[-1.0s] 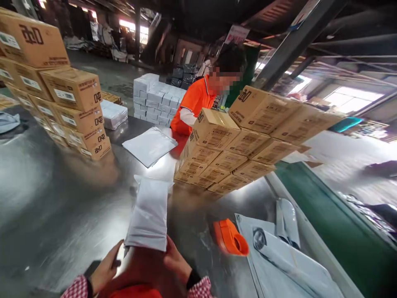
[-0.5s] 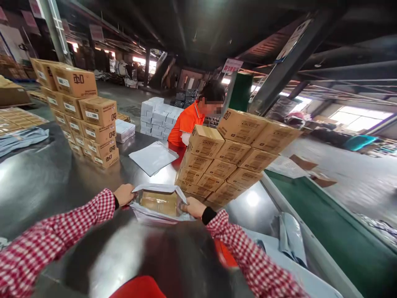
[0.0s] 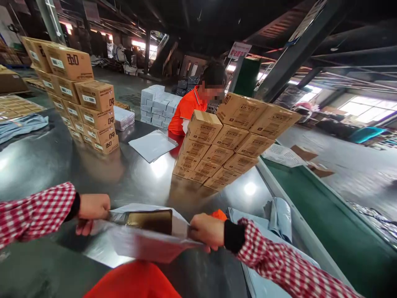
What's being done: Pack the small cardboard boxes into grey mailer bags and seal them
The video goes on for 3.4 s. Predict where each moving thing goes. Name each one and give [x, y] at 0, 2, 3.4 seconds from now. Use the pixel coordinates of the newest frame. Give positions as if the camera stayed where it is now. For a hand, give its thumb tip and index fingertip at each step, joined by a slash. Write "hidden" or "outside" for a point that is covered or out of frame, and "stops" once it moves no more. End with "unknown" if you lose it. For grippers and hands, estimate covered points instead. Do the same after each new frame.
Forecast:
grey mailer bag: [149, 240] [159, 222] [151, 224]
left hand: [102, 220]/[95, 226] [134, 202]/[137, 213] [132, 212]/[128, 201]
right hand: [194, 235]/[198, 251] [181, 194]/[181, 193] [130, 211]/[132, 213]

